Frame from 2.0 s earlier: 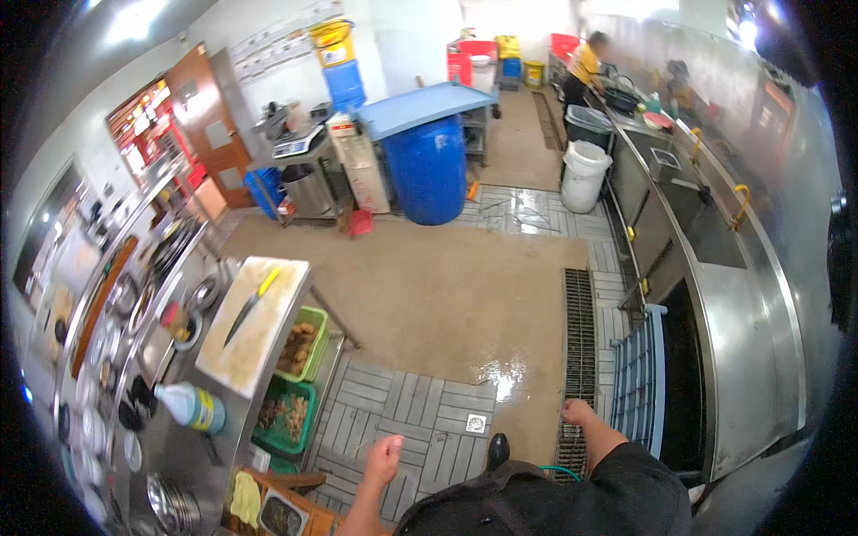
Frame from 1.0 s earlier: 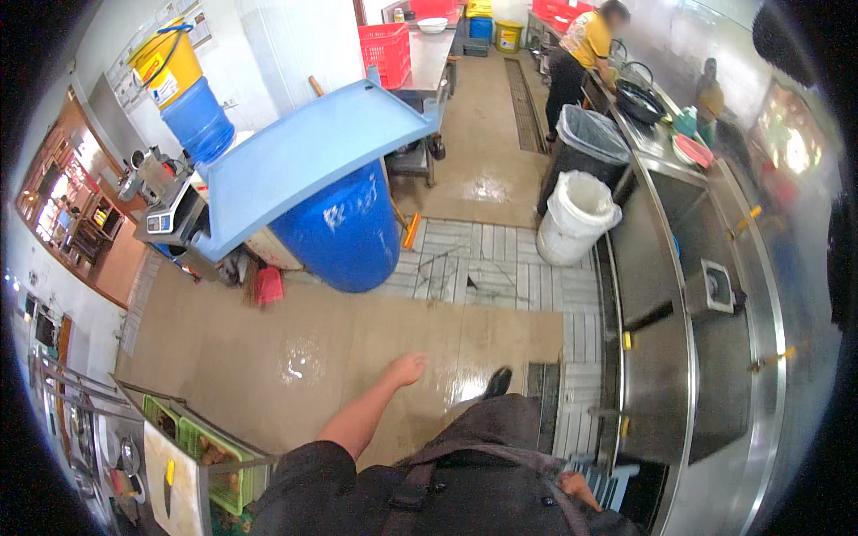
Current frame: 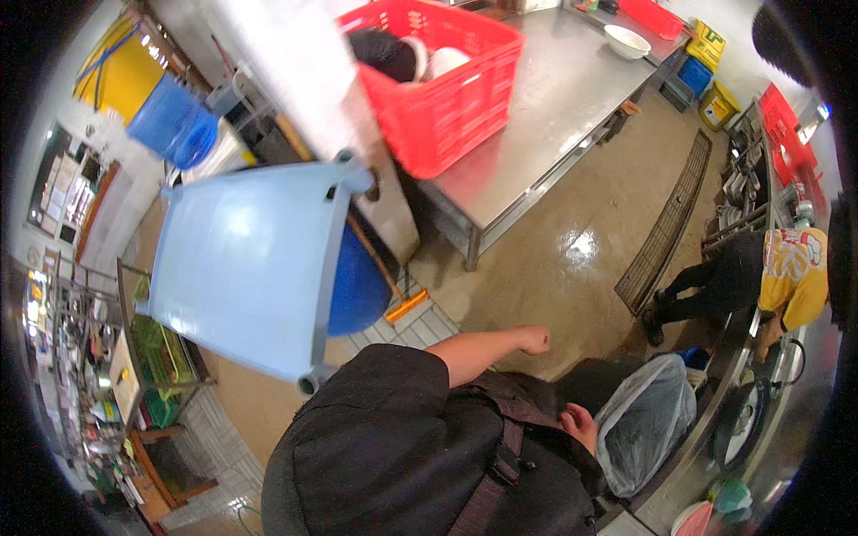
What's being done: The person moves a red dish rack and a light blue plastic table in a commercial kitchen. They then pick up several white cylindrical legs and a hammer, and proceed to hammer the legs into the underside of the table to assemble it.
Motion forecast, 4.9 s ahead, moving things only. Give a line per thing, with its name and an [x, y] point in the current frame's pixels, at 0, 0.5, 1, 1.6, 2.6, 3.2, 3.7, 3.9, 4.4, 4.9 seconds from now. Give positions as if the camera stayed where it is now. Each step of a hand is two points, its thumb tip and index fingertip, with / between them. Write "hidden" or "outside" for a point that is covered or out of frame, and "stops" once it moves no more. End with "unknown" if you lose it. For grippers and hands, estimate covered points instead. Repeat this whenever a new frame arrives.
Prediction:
red divided dish rack: [652, 16] [652, 16] [652, 16] [652, 16] [653, 14] [665, 42] [690, 72] [697, 78] [649, 90] [577, 40]
left hand: [544, 348]/[537, 348] [529, 235]/[521, 236] [645, 101]/[643, 106] [682, 79]/[680, 80] [674, 30]/[672, 27] [691, 48]/[689, 48] [711, 94]/[711, 93] [728, 112]/[726, 109] [697, 129]/[688, 128] [632, 76]/[619, 76]
right hand: [565, 414]/[570, 405] [681, 245]/[680, 240] [687, 214]/[687, 220] [701, 185]/[702, 190] [692, 63]/[693, 65] [657, 21]/[651, 20] [680, 38]/[675, 39] [680, 42]/[677, 45] [616, 41]/[613, 45] outside

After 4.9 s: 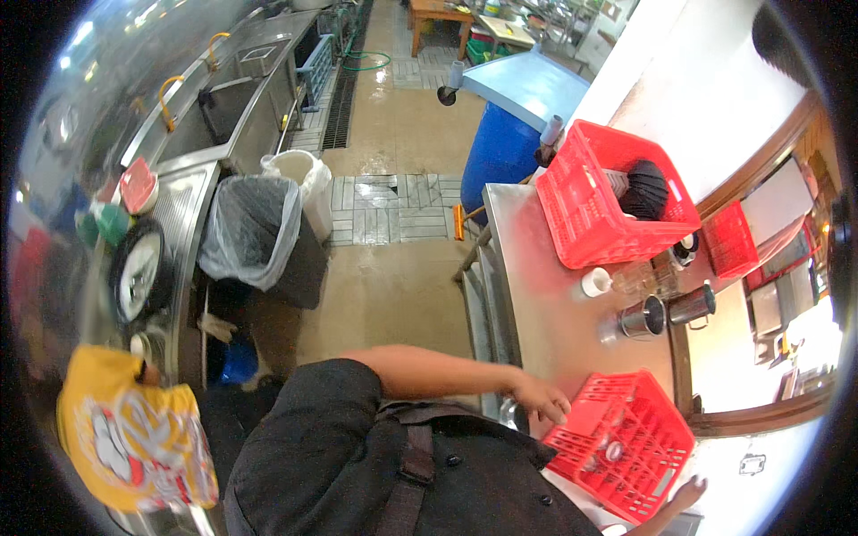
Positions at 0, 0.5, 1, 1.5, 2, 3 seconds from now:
light blue plastic table with casters: [523, 88] [523, 88] [523, 88] [522, 77] [534, 88] [509, 13]
left hand: [563, 424]/[566, 424] [376, 182]/[377, 186] [298, 166]/[298, 167] [418, 63]/[417, 65] [517, 53]/[523, 54] [555, 18]/[564, 32]
right hand: [704, 451]/[710, 448] [510, 158]/[508, 159] [510, 112]/[506, 127] [504, 118]/[511, 128] [498, 120]/[501, 132] [370, 53]/[370, 79]

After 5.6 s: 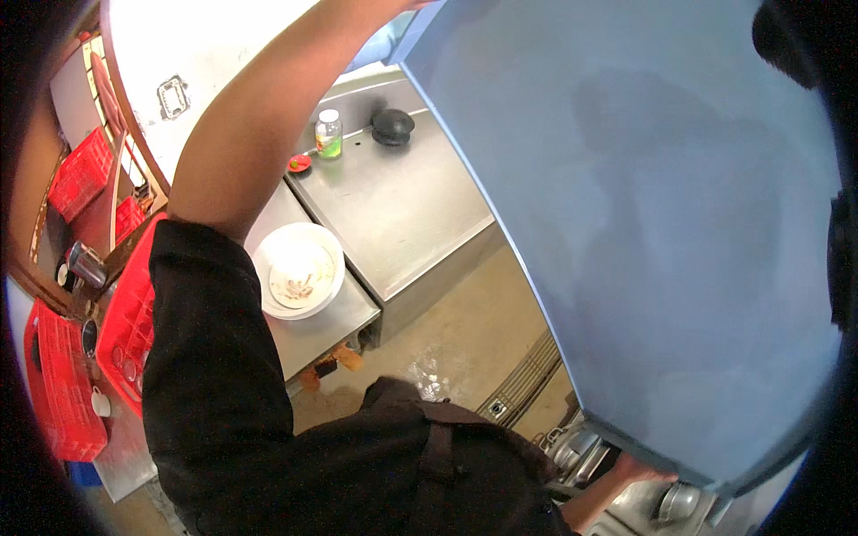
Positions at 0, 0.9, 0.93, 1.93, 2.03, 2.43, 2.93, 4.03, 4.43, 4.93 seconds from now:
light blue plastic table with casters: [630, 228] [497, 157] [495, 157] [471, 138] [468, 134] [478, 112] [478, 112] hidden hidden hidden
left hand: outside [438, 135]/[434, 157] [438, 139]/[433, 163] [511, 142]/[497, 134] [524, 143]/[509, 132] [545, 312]/[528, 319] [452, 462]/[445, 471] outside outside unknown
right hand: [680, 469]/[684, 439] [593, 114]/[597, 123] [584, 109]/[588, 118] [552, 122]/[550, 117] [558, 113]/[556, 109] [541, 242]/[528, 243] [442, 337]/[430, 336] [168, 535]/[172, 532] unknown

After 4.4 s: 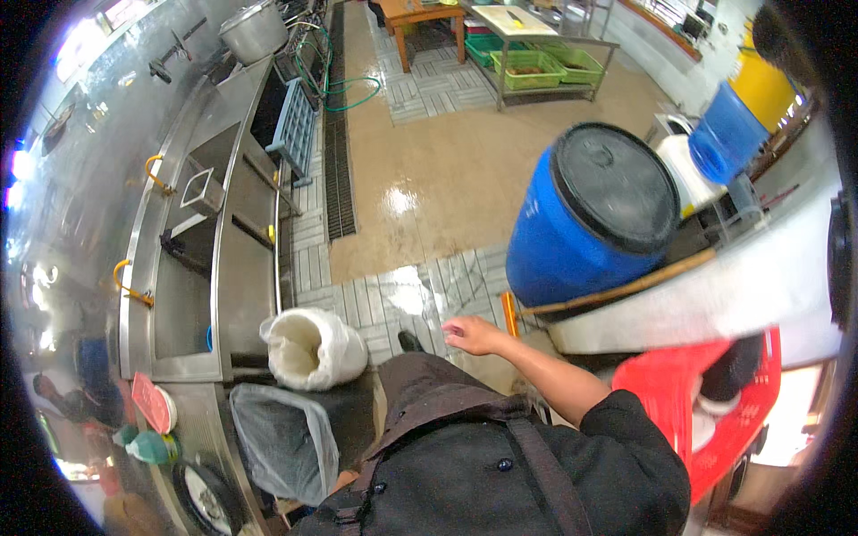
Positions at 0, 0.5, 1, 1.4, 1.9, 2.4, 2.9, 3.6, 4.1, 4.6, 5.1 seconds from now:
left hand: [356, 453]/[353, 455] [361, 174]/[357, 171] [350, 181]/[345, 186] [349, 101]/[347, 105] [340, 55]/[339, 58] [339, 28]/[337, 31] outside outside/[408, 0] outside outside outside
right hand: [447, 342]/[446, 328] [481, 203]/[485, 203] [421, 74]/[422, 77] [436, 75]/[440, 77] [390, 25]/[391, 28] [388, 7]/[388, 9] [410, 1]/[413, 3] outside/[409, 2] outside outside outside

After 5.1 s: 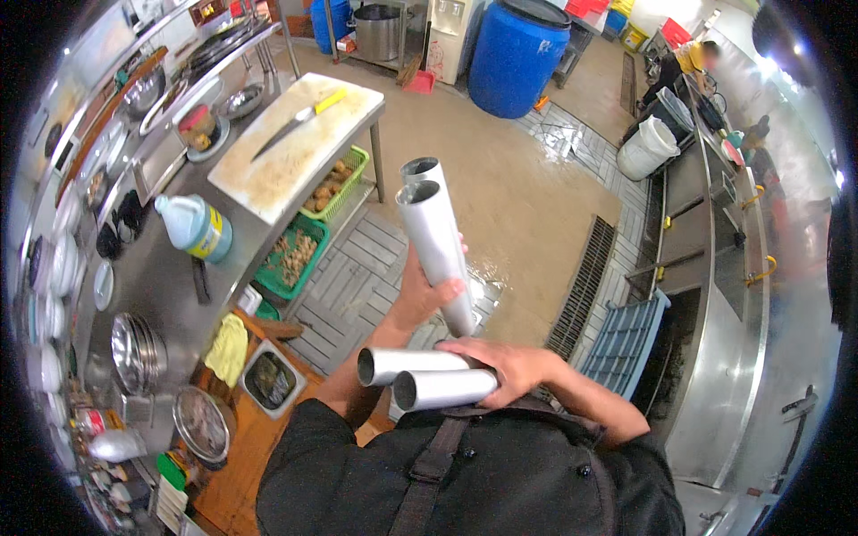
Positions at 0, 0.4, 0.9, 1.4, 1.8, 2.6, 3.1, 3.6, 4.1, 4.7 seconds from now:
claw hammer with yellow and black handle: [200, 273] [200, 273] [200, 273] [194, 254] [109, 197] [613, 107] [633, 116] [644, 122] hidden hidden
pair of silver-white tube legs: [434, 248] [399, 193] [226, 233] [169, 354] [174, 251] [570, 83] [628, 51] [652, 49] [646, 27] [645, 15]
silver-white tube leg: [446, 389] [335, 263] [238, 264] [180, 367] [176, 276] [547, 68] [614, 34] [642, 35] [637, 15] [638, 6]
silver-white tube leg: [410, 364] [304, 281] [208, 266] hidden hidden [544, 47] [611, 23] [640, 26] [634, 11] [634, 5]
left hand: [461, 285]/[448, 232] [430, 248]/[394, 189] [276, 242]/[202, 254] [230, 319]/[175, 341] [251, 254]/[195, 231] [565, 119]/[564, 78] [622, 72]/[622, 49] [648, 63]/[648, 47] [643, 37]/[643, 24] [645, 22]/[640, 14]
right hand: [484, 406]/[445, 346] [429, 289]/[397, 286] [297, 245]/[280, 279] [208, 304]/[205, 294] [156, 172]/[134, 179] [604, 117]/[605, 125] [606, 207]/[607, 215] [640, 132]/[643, 139] [643, 107]/[643, 109] [646, 65]/[645, 67]

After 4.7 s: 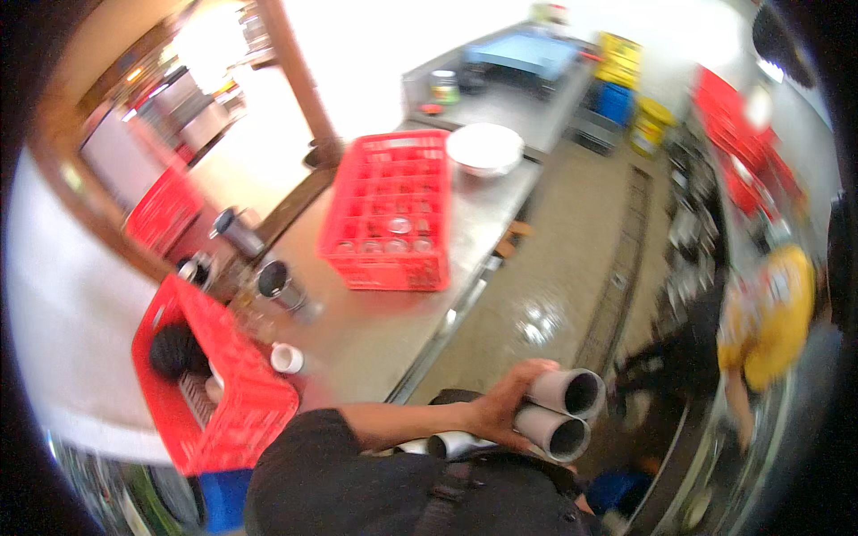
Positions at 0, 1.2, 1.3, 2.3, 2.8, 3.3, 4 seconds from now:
claw hammer with yellow and black handle: hidden [539, 105] [540, 100] [542, 77] [542, 77] [532, 97] [579, 16]
pair of silver-white tube legs: [554, 413] [575, 99] [574, 100] [490, 94] stops
silver-white tube leg: [453, 444] [590, 89] [587, 90] [560, 28] [546, 37] stops
silver-white tube leg: [412, 446] [592, 71] [590, 71] [533, 70] [541, 65] stops
left hand: [531, 449]/[547, 366] [591, 116]/[562, 85] [586, 115]/[559, 85] [497, 106]/[482, 88] [494, 109]/[482, 92] [517, 113]/[510, 106] [546, 48]/[533, 39]
right hand: [579, 429]/[583, 424] [557, 127]/[546, 119] [556, 123]/[544, 113] [552, 47]/[550, 44] [542, 60]/[539, 54] [550, 121]/[539, 118] [577, 33]/[574, 32]

